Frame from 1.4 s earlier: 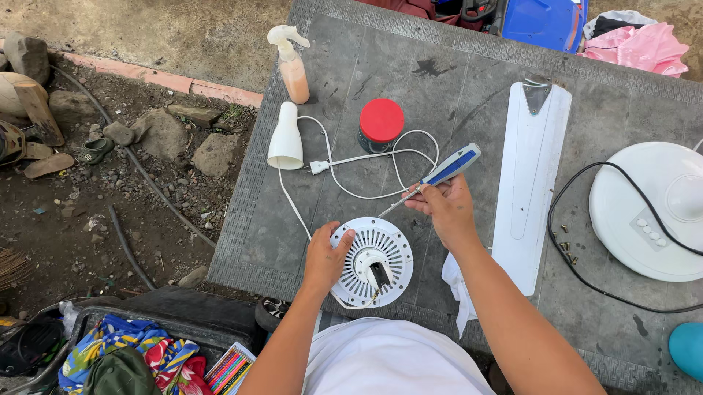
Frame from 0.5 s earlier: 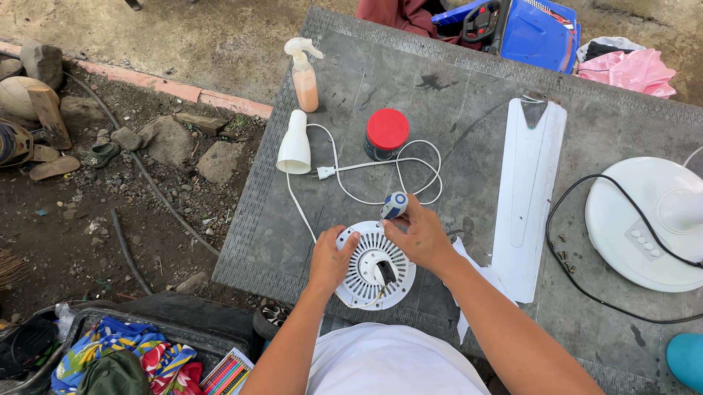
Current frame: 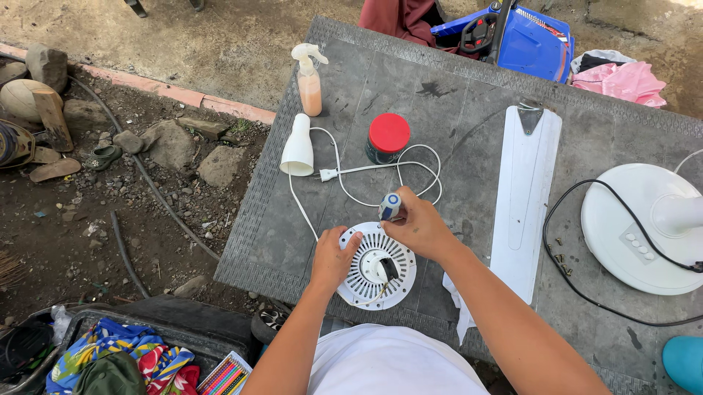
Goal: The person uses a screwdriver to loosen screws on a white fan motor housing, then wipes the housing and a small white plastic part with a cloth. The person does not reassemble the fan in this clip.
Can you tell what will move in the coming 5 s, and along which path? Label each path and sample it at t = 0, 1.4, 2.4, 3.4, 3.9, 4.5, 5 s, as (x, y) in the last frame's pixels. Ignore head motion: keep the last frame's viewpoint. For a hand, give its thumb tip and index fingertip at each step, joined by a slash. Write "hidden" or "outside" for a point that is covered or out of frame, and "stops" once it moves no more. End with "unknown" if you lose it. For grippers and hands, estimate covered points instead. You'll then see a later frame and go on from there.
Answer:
left hand: (359, 235)/(345, 230) (376, 228)/(380, 213) (397, 224)/(396, 211) (392, 224)/(391, 210) (391, 223)/(388, 204) (369, 227)/(379, 211) (369, 231)/(381, 214)
right hand: (384, 224)/(391, 208) (387, 220)/(411, 215) (395, 225)/(388, 206) (397, 223)/(387, 206) (392, 224)/(389, 200) (393, 225)/(367, 197) (376, 225)/(389, 208)

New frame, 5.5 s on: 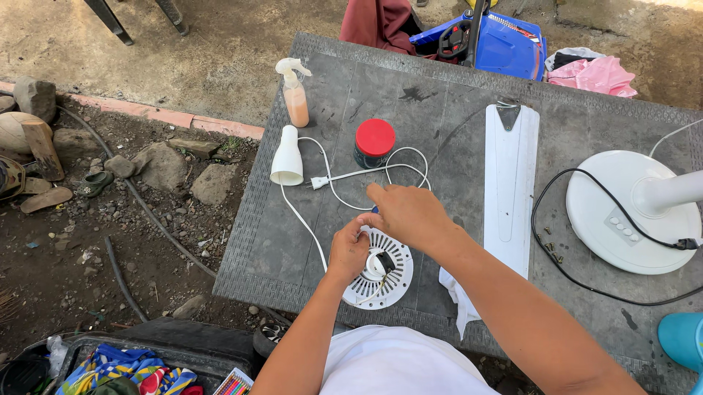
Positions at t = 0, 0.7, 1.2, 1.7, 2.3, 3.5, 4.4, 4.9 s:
right hand: (367, 223)/(384, 203) (363, 227)/(367, 190) (369, 222)/(376, 208) (371, 225)/(370, 208) (378, 225)/(366, 193) (369, 227)/(374, 204) (377, 233)/(370, 218) (369, 226)/(387, 216)

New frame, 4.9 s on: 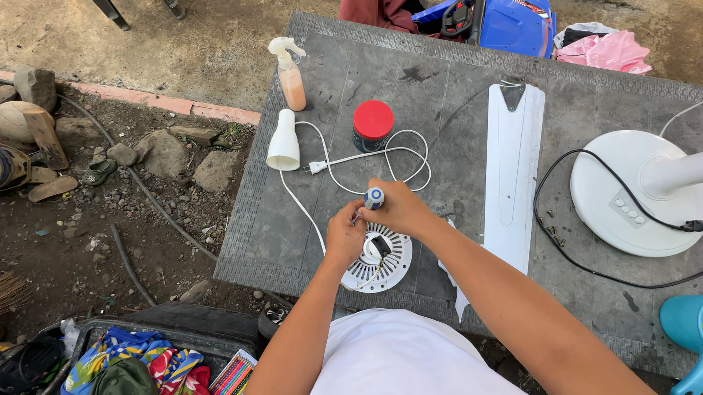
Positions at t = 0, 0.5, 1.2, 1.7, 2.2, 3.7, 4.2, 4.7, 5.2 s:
blue and gray screwdriver: (372, 201) (415, 189) (418, 229) stops
round white fan motor housing: (372, 252) (370, 251) (370, 250) (368, 249) (351, 239) (343, 215) (348, 221) (350, 224) (343, 223)
left hand: (363, 215)/(366, 201) (360, 219)/(362, 202) (353, 227)/(359, 208) (346, 228)/(330, 217) (332, 217)/(315, 215) (303, 230)/(300, 217) (327, 267)/(329, 261) (329, 262)/(334, 250) (291, 247)/(302, 239)
right hand: (361, 214)/(379, 204) (388, 196)/(399, 192) (424, 225)/(415, 211) (404, 211)/(403, 207) (385, 210)/(381, 213) (382, 156)/(381, 152) (379, 157)/(380, 155) (382, 189)/(383, 187) (384, 233)/(385, 232)

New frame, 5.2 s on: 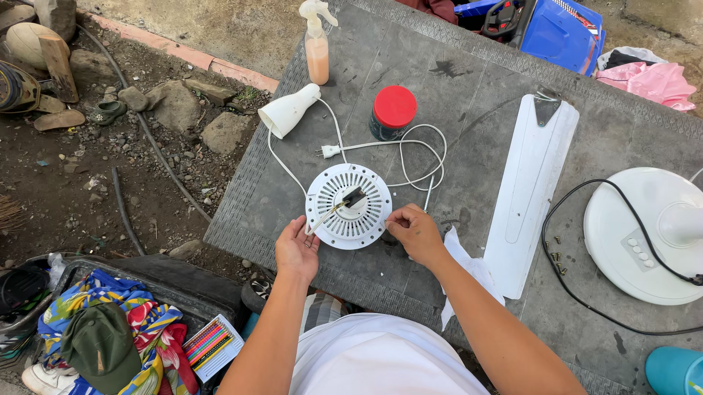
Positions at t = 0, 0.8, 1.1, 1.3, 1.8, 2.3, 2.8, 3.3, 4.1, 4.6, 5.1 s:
blue and gray screwdriver: (420, 230) (420, 230) (420, 230) (420, 233) (420, 240) (416, 232) (386, 234) (374, 245) hidden hidden hidden
left hand: (292, 221)/(305, 215) (358, 246)/(357, 238) (358, 246)/(358, 240) (359, 245)/(359, 241) (352, 246)/(350, 239) stops
right hand: (388, 224)/(389, 223) (374, 245)/(378, 249) (375, 244)/(385, 245) (405, 239)/(406, 235) (435, 250)/(417, 228) (403, 239)/(405, 230) (373, 249)/(380, 232) (379, 259)/(360, 232) (365, 255)/(378, 236) (370, 249)/(381, 235) (373, 259)/(377, 236)

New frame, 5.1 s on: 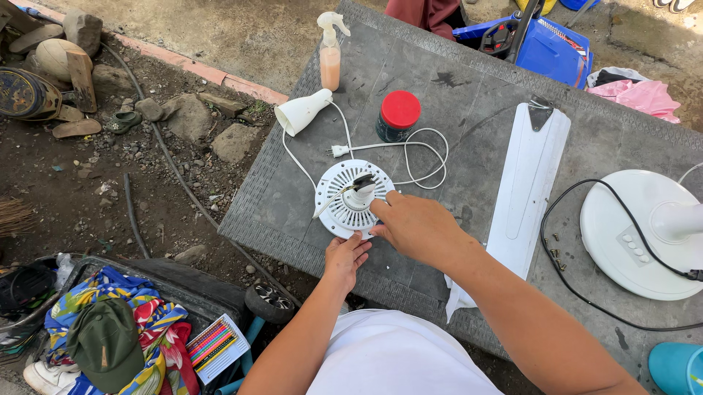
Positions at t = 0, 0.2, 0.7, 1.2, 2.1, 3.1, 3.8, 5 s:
right hand: (380, 234)/(383, 215) (389, 233)/(374, 211) (390, 239)/(372, 217) (375, 249)/(388, 236) (376, 233)/(384, 209) (386, 223)/(400, 212) (399, 224)/(383, 195) (390, 239)/(382, 212)

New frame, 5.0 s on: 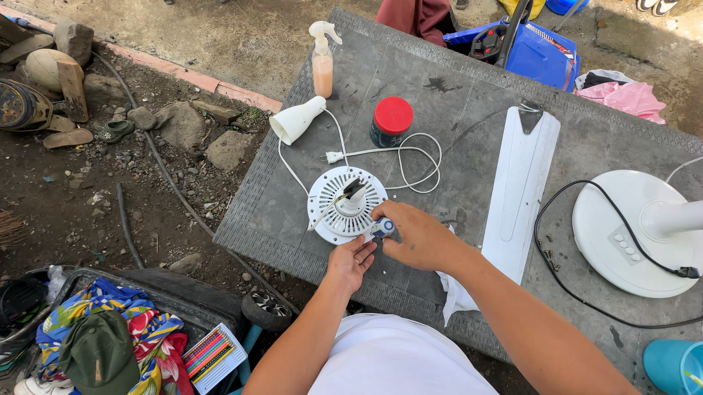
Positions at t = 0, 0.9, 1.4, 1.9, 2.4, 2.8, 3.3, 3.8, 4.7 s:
blue and gray screwdriver: (380, 228) (388, 219) (403, 205) (433, 191) (422, 197) (411, 214) (375, 221) (391, 223) (407, 206)
left hand: (360, 236)/(362, 235) (359, 235)/(360, 235) (350, 239)/(348, 236) (340, 237)/(340, 236) (354, 241)/(355, 243) (368, 236)/(372, 237) (369, 256)/(364, 258) (366, 250)/(366, 231) (359, 251)/(366, 232)
right hand: (386, 243)/(378, 217) (376, 236)/(379, 202) (388, 221)/(388, 214) (413, 199)/(410, 201) (402, 209)/(401, 207) (390, 226)/(392, 217) (376, 237)/(375, 207) (379, 238)/(375, 227) (380, 218)/(384, 223)

